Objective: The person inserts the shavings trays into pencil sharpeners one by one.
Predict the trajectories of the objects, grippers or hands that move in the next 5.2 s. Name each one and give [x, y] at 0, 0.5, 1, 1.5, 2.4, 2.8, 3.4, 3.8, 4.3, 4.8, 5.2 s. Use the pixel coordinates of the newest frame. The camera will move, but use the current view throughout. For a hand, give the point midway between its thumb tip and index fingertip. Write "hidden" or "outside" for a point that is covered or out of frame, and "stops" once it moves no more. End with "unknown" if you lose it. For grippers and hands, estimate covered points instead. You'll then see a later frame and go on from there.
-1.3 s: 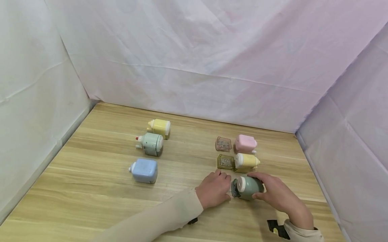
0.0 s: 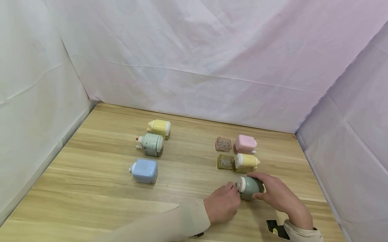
left hand: [235, 205] [233, 205] [227, 188] [227, 164] [220, 166] [219, 167] [219, 167] [219, 166] [222, 168] [226, 169] [227, 168]
right hand: [250, 187] [250, 188] [254, 180] [255, 159] [254, 156] [255, 155] [249, 160] stops

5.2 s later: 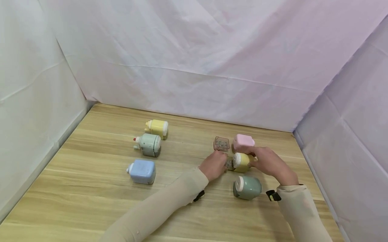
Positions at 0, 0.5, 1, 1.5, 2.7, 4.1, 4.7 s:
left hand: [226, 168] [230, 166] [226, 166] [223, 173] [227, 175] [224, 170] [219, 153]
right hand: [246, 160] [246, 160] [247, 162] [247, 162] [247, 162] [246, 162] [251, 150]

